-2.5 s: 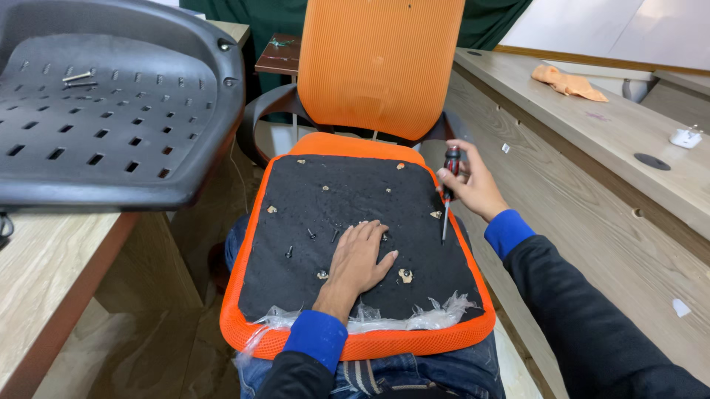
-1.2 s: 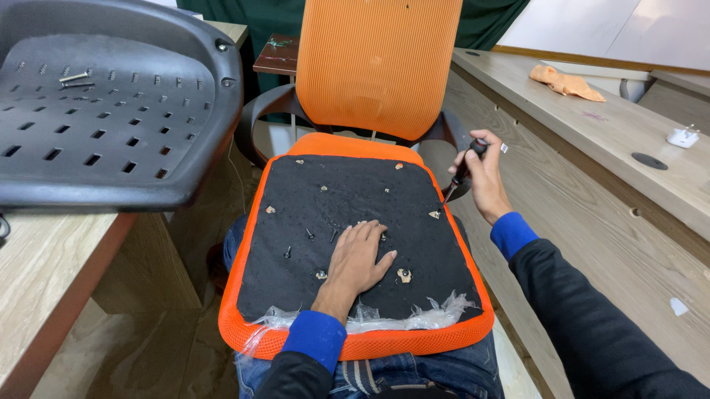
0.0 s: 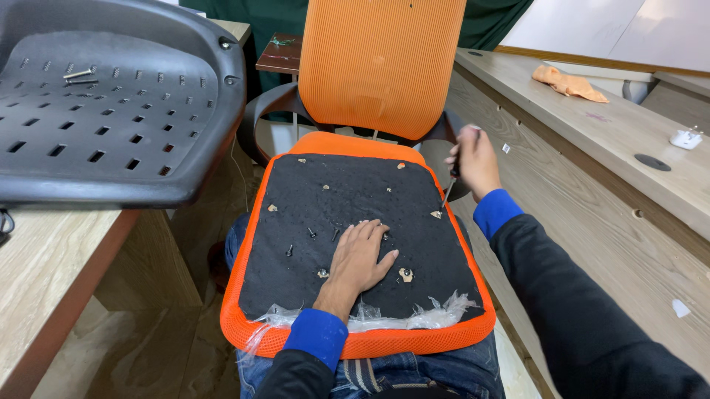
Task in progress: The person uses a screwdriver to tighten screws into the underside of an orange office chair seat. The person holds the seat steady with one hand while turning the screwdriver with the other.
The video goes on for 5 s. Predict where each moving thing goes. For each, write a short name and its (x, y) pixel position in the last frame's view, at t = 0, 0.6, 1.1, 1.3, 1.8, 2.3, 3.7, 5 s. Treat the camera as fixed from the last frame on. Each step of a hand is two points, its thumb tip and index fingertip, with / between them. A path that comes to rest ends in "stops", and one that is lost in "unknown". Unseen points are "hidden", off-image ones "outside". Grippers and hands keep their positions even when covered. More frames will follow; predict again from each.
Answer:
red and black screwdriver: (455, 170) (448, 163) (455, 168) (470, 169) (497, 213) (462, 242) (495, 202) (484, 200)
right hand: (465, 128)/(459, 135) (443, 162)/(442, 128) (446, 160)/(462, 129) (465, 159)/(489, 134) (496, 202)/(512, 228) (470, 226)/(456, 237) (491, 196)/(492, 200) (472, 201)/(477, 198)

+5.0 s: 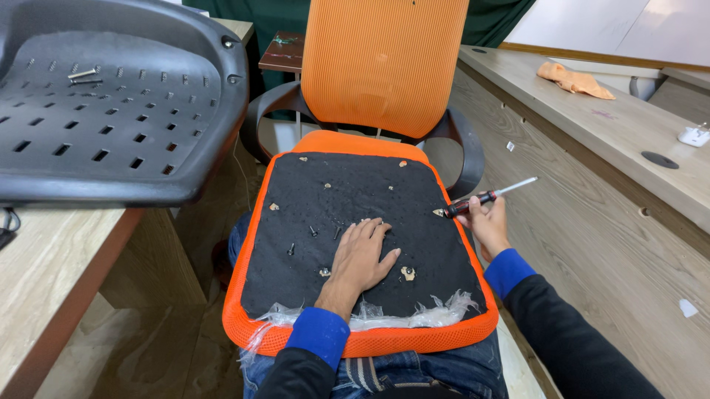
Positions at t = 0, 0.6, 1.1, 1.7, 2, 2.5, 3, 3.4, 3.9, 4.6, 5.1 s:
red and black screwdriver: (486, 197) (471, 166) (480, 164) (466, 167) (464, 165) (460, 166) (466, 167) (446, 162) (453, 162) (467, 169) (456, 168)
right hand: (474, 198)/(479, 195) (477, 172)/(488, 159) (486, 149)/(506, 122) (469, 154)/(486, 127) (462, 157)/(476, 123) (461, 153)/(476, 123) (462, 160)/(480, 123) (437, 153)/(451, 118) (446, 156)/(458, 120) (461, 167)/(484, 132) (446, 164)/(469, 126)

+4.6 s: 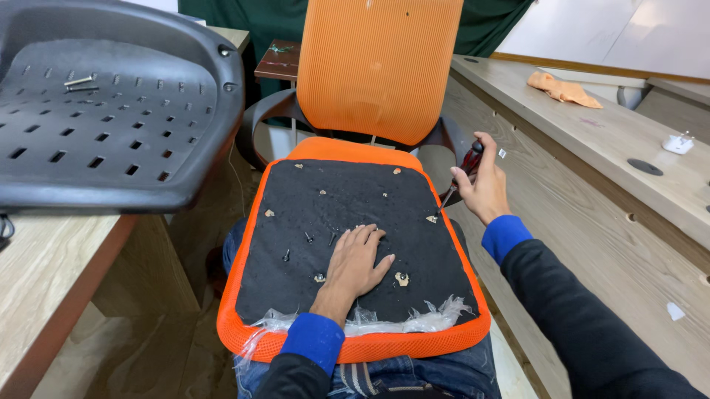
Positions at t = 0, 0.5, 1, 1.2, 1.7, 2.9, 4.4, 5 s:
red and black screwdriver: (463, 173) (452, 172) (452, 173) (445, 167) (460, 171) (451, 168) (443, 167) (439, 169)
right hand: (457, 171)/(480, 137) (442, 168)/(465, 131) (442, 171)/(467, 132) (437, 167)/(452, 125) (455, 172)/(477, 130) (443, 168)/(463, 125) (438, 169)/(447, 124) (432, 174)/(445, 129)

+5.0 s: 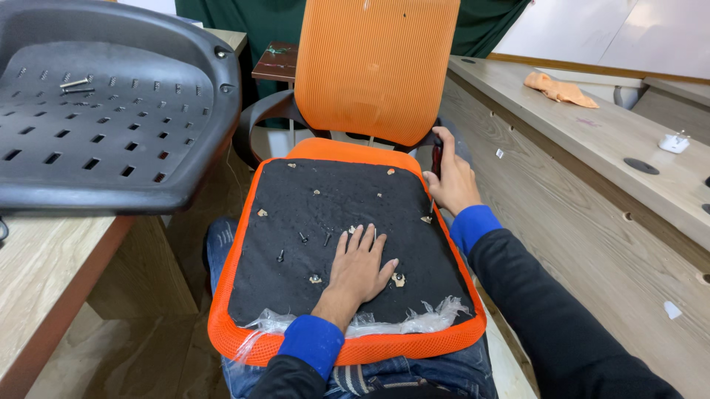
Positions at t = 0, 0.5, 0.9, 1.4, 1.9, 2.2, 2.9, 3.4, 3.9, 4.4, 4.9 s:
red and black screwdriver: (435, 170) (441, 170) (456, 172) (456, 171) (448, 168) (449, 171) (443, 169) (445, 168) (442, 169) (448, 171) (451, 171)
right hand: (428, 174)/(440, 129) (431, 174)/(448, 130) (448, 175)/(474, 133) (446, 171)/(471, 134) (438, 169)/(456, 127) (440, 174)/(462, 131) (436, 171)/(453, 126) (439, 172)/(457, 125) (435, 173)/(451, 127) (440, 175)/(461, 130) (444, 173)/(465, 131)

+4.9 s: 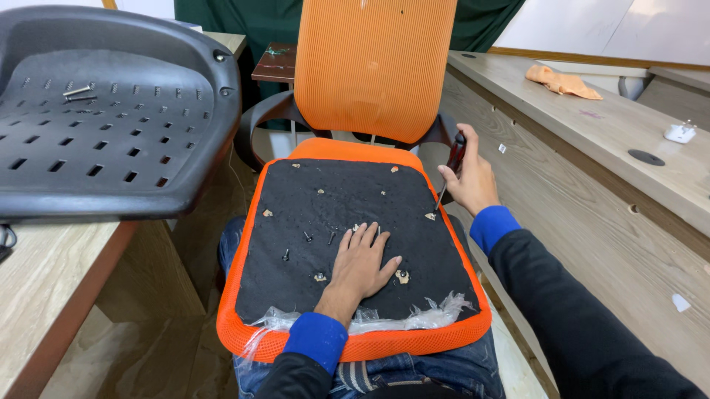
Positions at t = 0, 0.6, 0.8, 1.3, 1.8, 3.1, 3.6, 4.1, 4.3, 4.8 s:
red and black screwdriver: (451, 167) (441, 165) (437, 167) (428, 167) (406, 210) (415, 243) (411, 256) stops
silver screw: (379, 231) (379, 231) (379, 231) (379, 231) (379, 231) (379, 231) (372, 231) (386, 208) (400, 189) (393, 192)
left hand: (397, 258)/(384, 232) (397, 258)/(384, 231) (397, 258)/(384, 230) (396, 258)/(383, 230) (389, 252)/(386, 233) (375, 246)/(368, 229) (372, 239)/(373, 223) (376, 232)/(371, 214) (377, 226)/(370, 206) (370, 208)/(362, 190)
right hand: (444, 170)/(465, 127) (433, 165)/(447, 121) (431, 167)/(441, 123) (422, 170)/(426, 127) (397, 214)/(396, 200) (397, 237)/(400, 232) (382, 244)/(385, 229) (396, 208)/(398, 206) (407, 189)/(409, 189) (402, 188)/(397, 188)

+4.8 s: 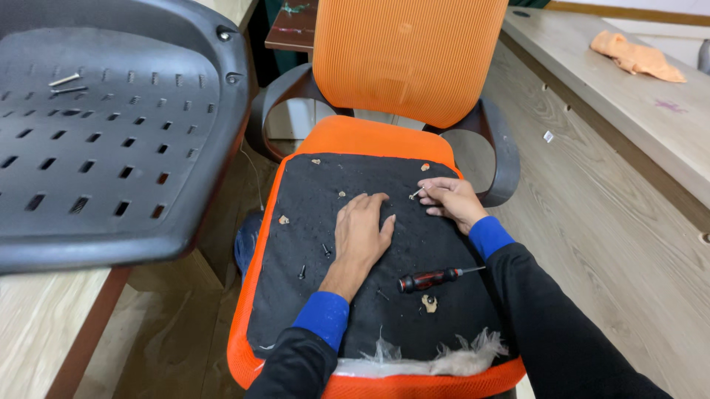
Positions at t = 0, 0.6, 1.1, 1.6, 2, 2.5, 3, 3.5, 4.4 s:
red and black screwdriver: (440, 277) (440, 277) (422, 282) (445, 227) (460, 146) (438, 131) (440, 138) (454, 143) (448, 150)
left hand: (392, 219)/(385, 197) (398, 210)/(396, 191) (400, 217)/(401, 199) (399, 222)/(406, 205) (393, 232)/(411, 210) (392, 230)/(402, 199) (396, 227)/(409, 193) (400, 221)/(405, 194) (416, 193)/(415, 184)
right hand: (428, 187)/(421, 186) (412, 190)/(413, 192) (423, 270)/(415, 244) (438, 234)/(431, 217) (456, 139)/(482, 99) (439, 127)/(472, 90) (439, 133)/(470, 97) (453, 136)/(487, 104) (442, 149)/(476, 119)

